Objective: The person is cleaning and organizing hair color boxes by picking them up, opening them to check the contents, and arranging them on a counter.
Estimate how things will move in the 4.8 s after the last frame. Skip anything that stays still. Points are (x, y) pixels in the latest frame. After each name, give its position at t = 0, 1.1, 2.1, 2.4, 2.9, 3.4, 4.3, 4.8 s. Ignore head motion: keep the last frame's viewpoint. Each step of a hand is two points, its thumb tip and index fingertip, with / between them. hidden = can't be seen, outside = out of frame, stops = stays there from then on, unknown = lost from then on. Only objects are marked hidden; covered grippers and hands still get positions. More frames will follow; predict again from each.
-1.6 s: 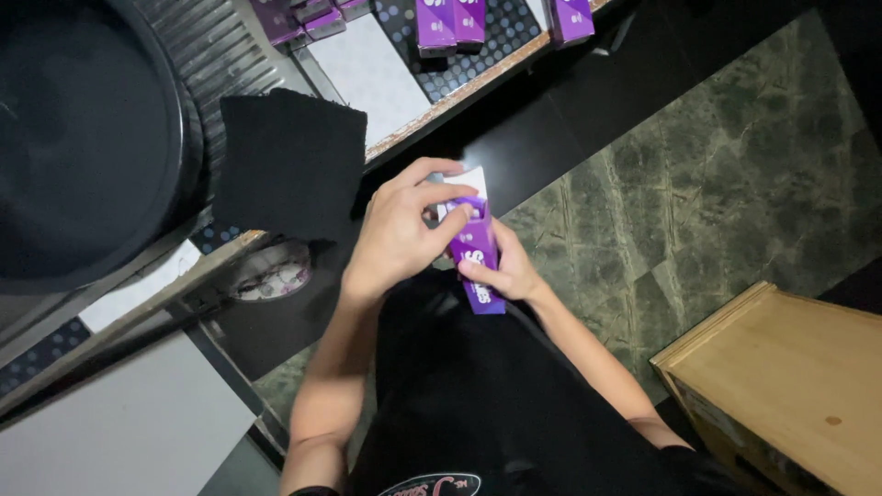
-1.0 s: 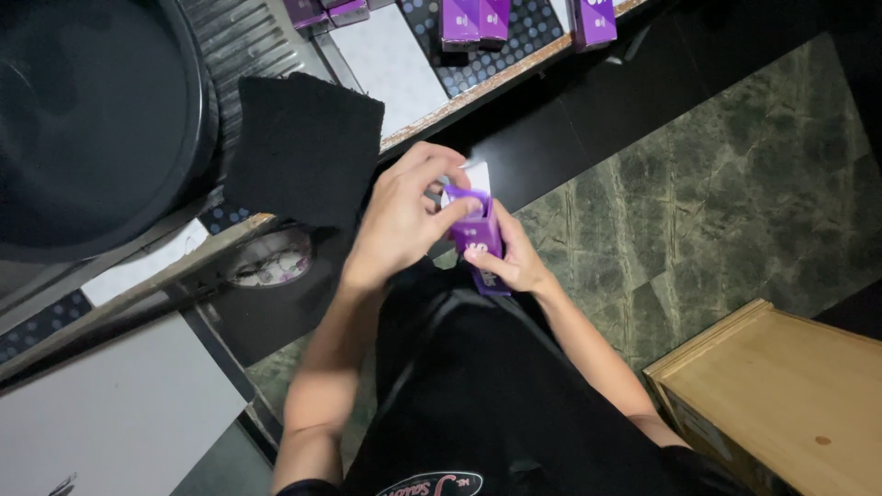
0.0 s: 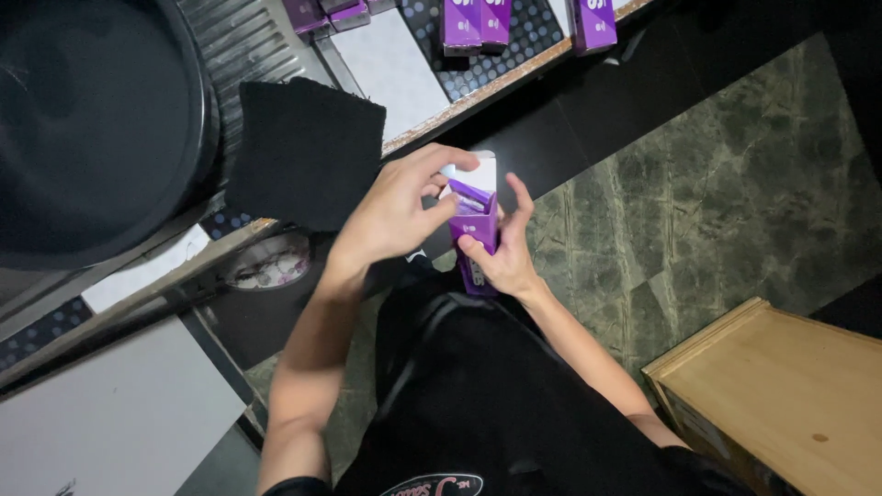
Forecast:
purple Sensibles hair color box (6.1): (475, 237) (476, 226) (480, 229) (479, 225) (474, 239) (473, 241) (480, 253) (490, 263)
purple hair color tube: (471, 200) (476, 212) (483, 213) (476, 216) (473, 227) (468, 235) (484, 216) (490, 221)
left hand: (456, 201)/(482, 165) (467, 200)/(465, 197) (479, 210)/(479, 207) (466, 213)/(469, 215) (464, 223)/(475, 219) (449, 231)/(459, 224) (484, 277)/(466, 181) (483, 264)/(467, 198)
right hand: (453, 241)/(506, 176) (452, 242)/(491, 192) (455, 240)/(493, 186) (454, 239)/(501, 186) (453, 252)/(483, 193) (456, 261)/(475, 230) (490, 217)/(492, 218) (493, 227)/(491, 217)

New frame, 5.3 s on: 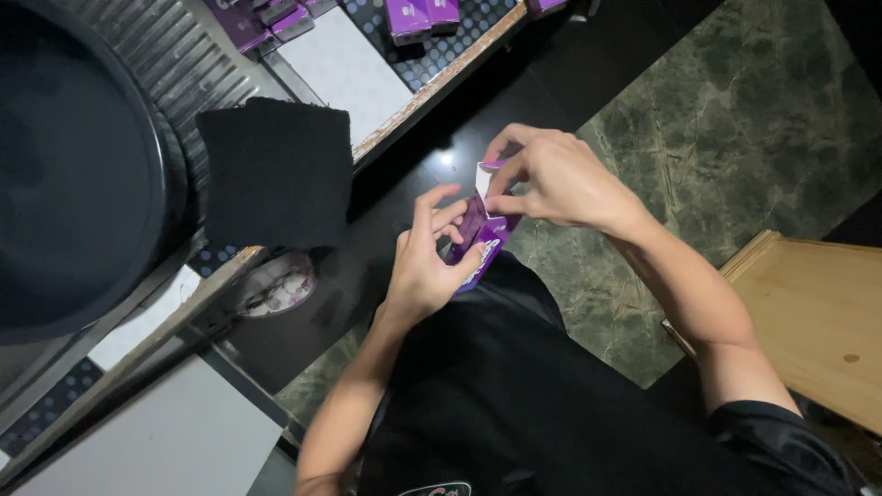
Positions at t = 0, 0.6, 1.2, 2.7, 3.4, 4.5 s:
purple Sensibles hair color box (6.1): (481, 242) (489, 235) (447, 215) (434, 260) (429, 258) (410, 156)
left hand: (483, 248)/(455, 184) (483, 238)/(460, 180) (439, 211)/(419, 161) (394, 211)/(407, 198) (400, 248)/(393, 179) (417, 181)/(373, 125)
right hand: (490, 207)/(493, 204) (472, 203)/(485, 196) (447, 195)/(439, 143) (429, 234)/(439, 180) (410, 215)/(410, 191) (426, 100)/(390, 126)

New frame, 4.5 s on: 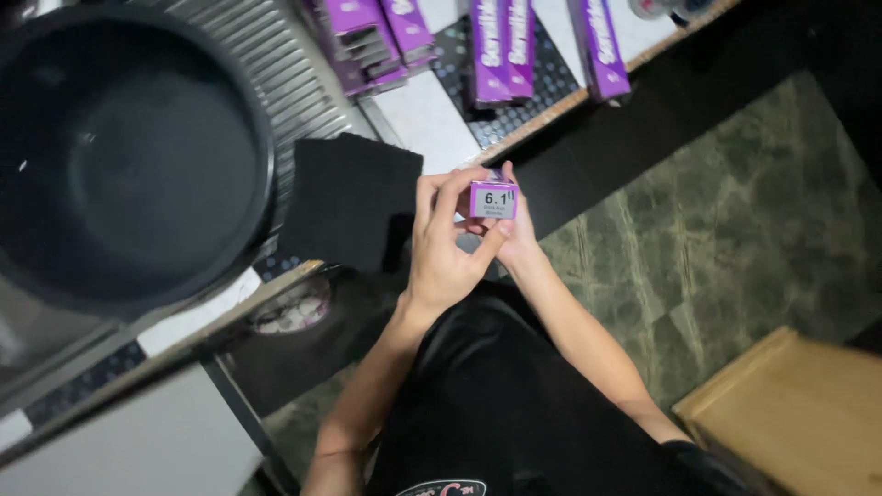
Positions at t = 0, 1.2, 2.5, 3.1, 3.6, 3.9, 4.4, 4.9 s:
purple Sensibles hair color box (6.1): (492, 201) (474, 181) (449, 158) (445, 99) (461, 94) hidden hidden hidden
stack of purple Sensibles boxes: (358, 36) (358, 36) (348, 43) (404, 92) (432, 104) (450, 102) (456, 99) (439, 98)
left hand: (509, 222)/(482, 170) (401, 48)/outside (387, 89)/(338, 88) (442, 159)/(388, 159) (465, 162)/(409, 150) (457, 193)/(402, 133) (436, 78)/(435, 46) (415, 89)/(416, 57)
right hand: (506, 156)/(467, 173) (485, 166)/(459, 167) (462, 141)/(440, 139) (450, 121)/(455, 87) (473, 122)/(471, 94) (493, 101)/(475, 75) (476, 96)/(445, 91) (459, 93)/(432, 81)

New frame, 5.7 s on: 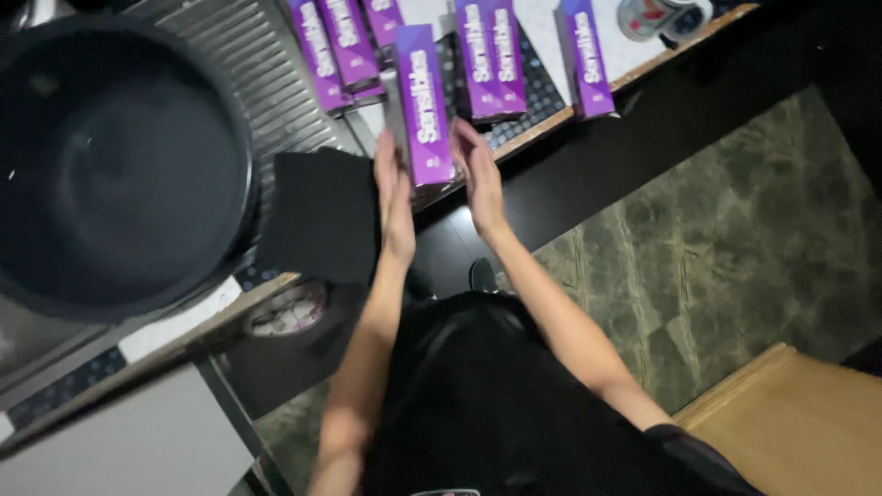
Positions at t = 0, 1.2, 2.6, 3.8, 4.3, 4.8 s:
stack of purple Sensibles boxes: (422, 105) (454, 60) (460, 82) stops
purple Sensibles hair color box: (587, 55) (566, 98) (554, 228) (552, 193) (561, 192) (584, 212)
left hand: (405, 174)/(385, 137) (479, 106)/(423, 70) (559, 248)/(561, 216) (497, 243)/(518, 223) (506, 241)/(517, 239) (513, 240)/(520, 225)
right hand: (477, 145)/(461, 120) (555, 139)/(598, 107) (586, 205)/(557, 199) (594, 156)/(561, 158) (610, 161)/(584, 155) (637, 214)/(675, 181)

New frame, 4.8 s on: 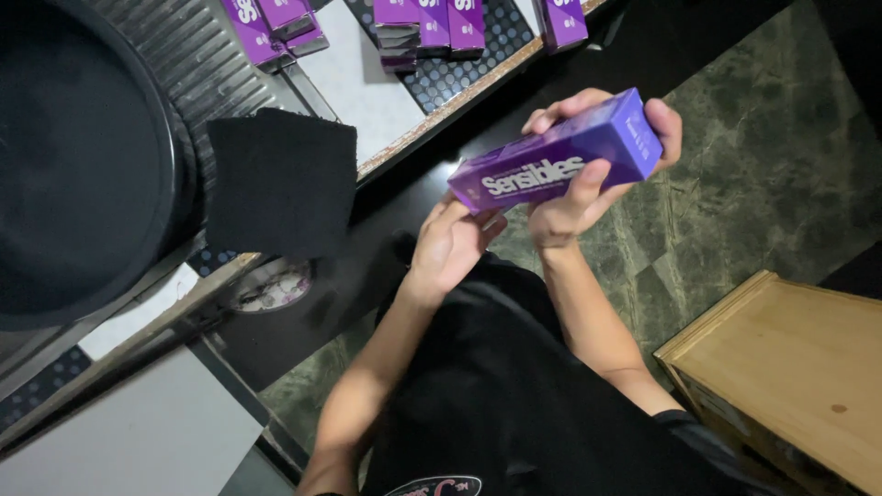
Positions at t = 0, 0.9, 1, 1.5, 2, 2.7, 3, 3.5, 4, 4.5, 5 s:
purple Sensibles hair color box: (554, 158) (635, 132) (631, 133) (537, 142) (472, 225) (482, 243) (483, 249) (477, 259) (458, 256) (323, 107) (351, 86)
purple Sensibles hair color box: (433, 23) (433, 23) (433, 23) (433, 23) (433, 23) (433, 23) (433, 23) (433, 23) (433, 23) outside (427, 50)
left hand: (478, 197)/(485, 180) (414, 174)/(412, 183) (414, 172)/(412, 183) (458, 167)/(459, 152) (476, 185)/(459, 140) (466, 208)/(469, 178) (461, 215)/(416, 157) (449, 201)/(459, 192) (444, 247)/(449, 183) (345, 154)/(319, 133) (396, 155)/(350, 129)
right hand: (599, 161)/(642, 116) (716, 127)/(684, 100) (711, 128)/(677, 99) (639, 152)/(594, 117) (506, 209)/(522, 147) (488, 187)/(478, 139) (485, 197)/(477, 177) (483, 216)/(485, 180) (448, 203)/(444, 167) (441, 92)/(432, 13) (452, 116)/(436, 87)

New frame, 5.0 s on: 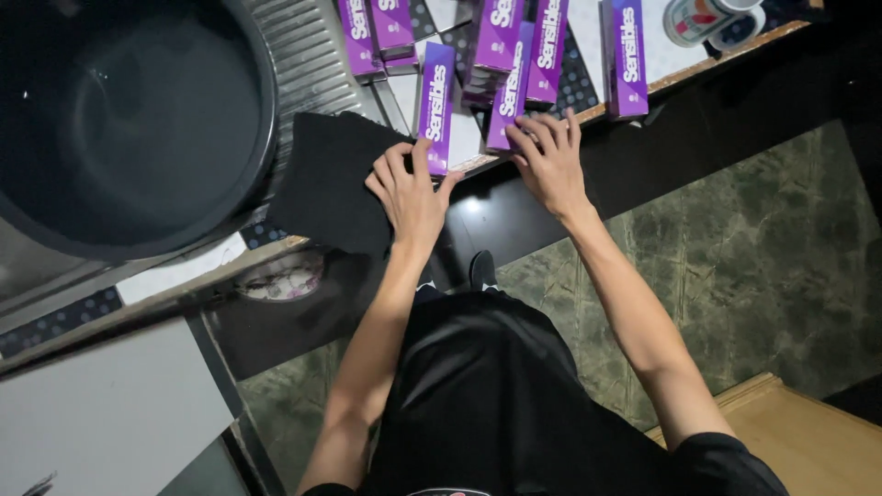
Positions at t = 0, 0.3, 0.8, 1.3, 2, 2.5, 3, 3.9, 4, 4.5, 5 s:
purple Sensibles hair color box: (510, 94) (511, 133) (544, 226) (565, 237) (572, 236) (580, 233) (588, 235) (589, 219) (597, 216) (489, 284) (483, 292)
purple hair color tube: hidden hidden hidden hidden hidden hidden hidden (475, 211) (465, 202) (454, 189) (472, 208)
left hand: (458, 177)/(426, 145) (511, 214)/(476, 158) (528, 257)/(535, 206) (504, 237)/(532, 212) (490, 230)/(520, 214) (495, 238)/(508, 249) (513, 238)/(522, 224) (461, 210)/(465, 212) (433, 196)/(437, 201) (431, 152)/(427, 156) (466, 186)/(463, 188)
right hand: (512, 155)/(507, 126) (506, 193)/(515, 155) (588, 199)/(580, 182) (592, 228)/(593, 226) (604, 221)/(612, 216) (619, 217)/(620, 213) (598, 234)/(644, 215) (618, 211)/(645, 193) (633, 209)/(660, 196) (508, 322)/(510, 266) (484, 308)/(481, 258)

